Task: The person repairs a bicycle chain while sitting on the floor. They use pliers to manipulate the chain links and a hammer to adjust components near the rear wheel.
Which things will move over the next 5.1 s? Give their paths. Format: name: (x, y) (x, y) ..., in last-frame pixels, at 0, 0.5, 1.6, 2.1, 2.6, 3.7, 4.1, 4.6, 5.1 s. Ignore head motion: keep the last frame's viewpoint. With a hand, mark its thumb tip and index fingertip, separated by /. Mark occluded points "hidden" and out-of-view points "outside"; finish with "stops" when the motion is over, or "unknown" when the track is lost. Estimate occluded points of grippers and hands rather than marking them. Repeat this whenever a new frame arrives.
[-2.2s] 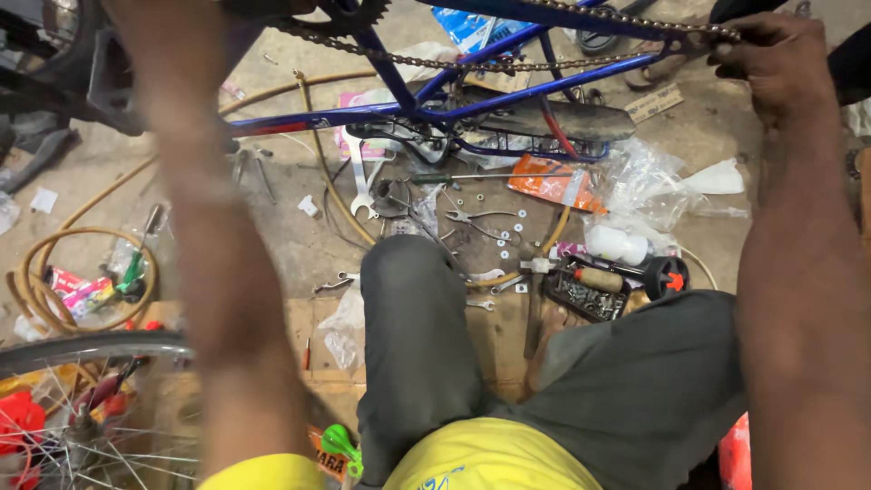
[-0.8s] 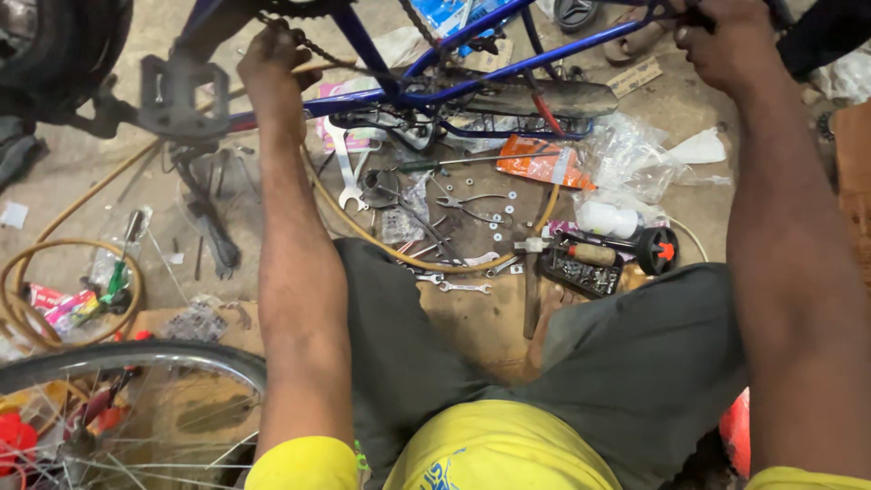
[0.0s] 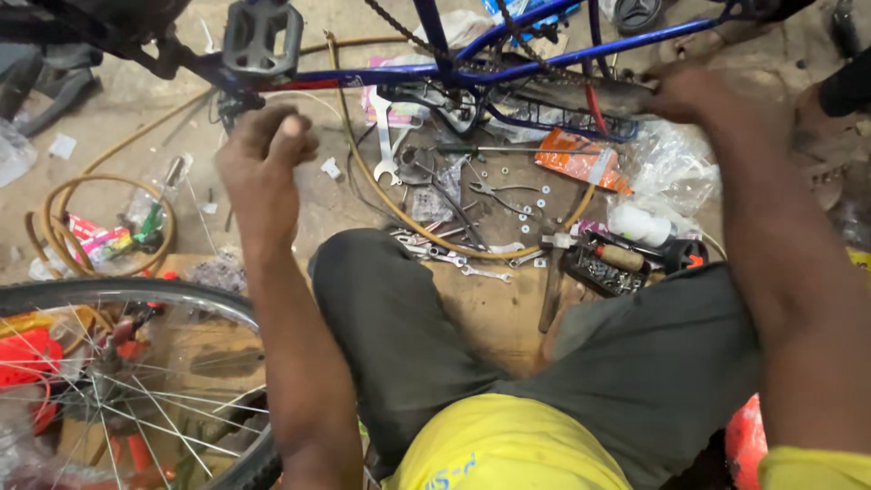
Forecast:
bicycle chain: (470, 68) (501, 49) (540, 18) (539, 16) (547, 16) (525, 30) (519, 65) (503, 46) (503, 46)
spoked bicycle wheel with knobby tire: (88, 388) (88, 388) (88, 388) (88, 388) (88, 388) (88, 388) (91, 424) (84, 359) (122, 297)
left hand: (301, 116)/(299, 103) (456, 99)/(441, 99) (495, 44)/(496, 50) (505, 37)/(507, 39) (496, 48)/(494, 60) (500, 88)/(475, 91) (127, 278)/(106, 255) outside outside
right hand: (638, 109)/(648, 76) (632, 83)/(623, 68) (634, 79)/(637, 67) (654, 78)/(653, 69) (646, 73)/(638, 47) (596, 103)/(612, 92) (578, 91)/(615, 73) unknown

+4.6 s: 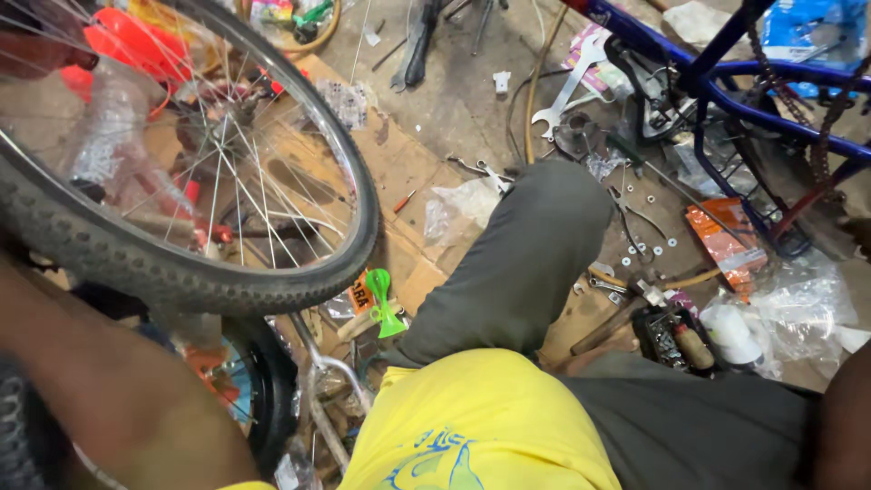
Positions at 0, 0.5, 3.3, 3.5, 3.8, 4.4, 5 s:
spoked bicycle wheel with knobby tire: (204, 143) (275, 110) (869, 269) outside outside outside outside
left hand: (120, 123)/(107, 103) (164, 1)/outside unknown

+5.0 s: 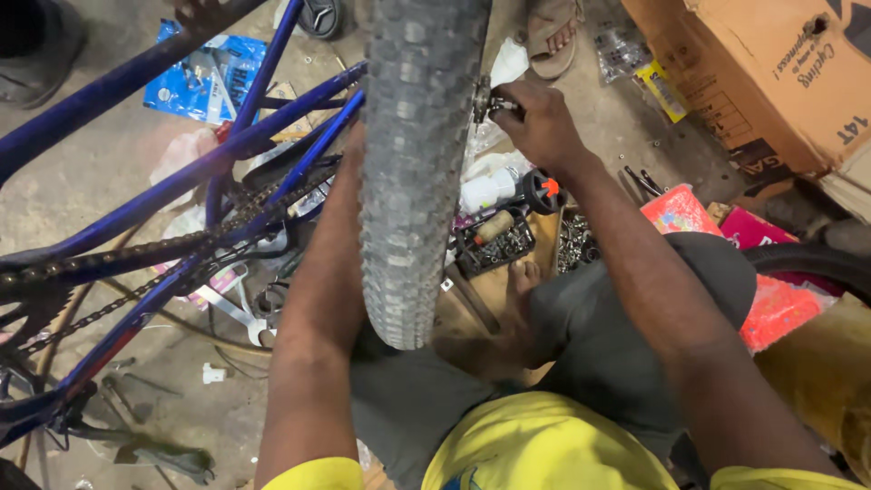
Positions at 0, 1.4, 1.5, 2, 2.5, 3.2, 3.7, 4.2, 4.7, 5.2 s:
spoked bicycle wheel with knobby tire: (425, 122) (397, 132) (395, 129) (393, 136) (392, 134) (396, 130) (405, 127) (406, 127) (408, 125) (407, 119)
left hand: (450, 110)/(449, 78) (414, 187)/(420, 160) (412, 185)/(418, 157) (410, 172)/(416, 144) (409, 166)/(416, 138) (416, 148)/(423, 119) (425, 125)/(431, 96) (426, 123)/(434, 94) stops
right hand: (497, 115)/(498, 95) (493, 123)/(497, 117) (494, 123)/(493, 115) (494, 126)/(496, 117) (492, 124)/(492, 114) (493, 116)/(497, 105) (496, 97)/(493, 121) (493, 98)/(492, 108) (489, 110)/(489, 109) (495, 93)/(491, 96)

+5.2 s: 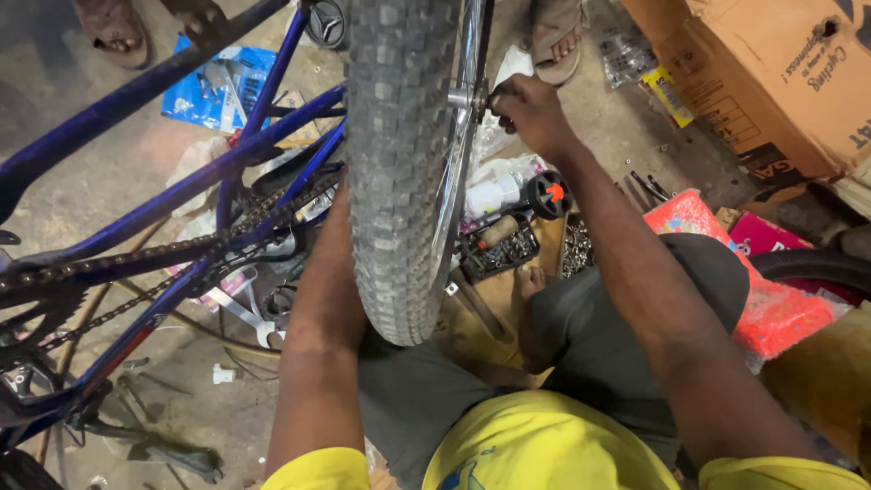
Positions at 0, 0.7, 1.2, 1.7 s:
spoked bicycle wheel with knobby tire: (412, 122) (450, 115) (497, 87) (430, 34)
left hand: (428, 124)/(438, 93) (435, 122)/(443, 90) (393, 189)/(403, 159) (357, 210)/(286, 183)
right hand: (500, 98)/(496, 102) outside/(482, 6) outside outside

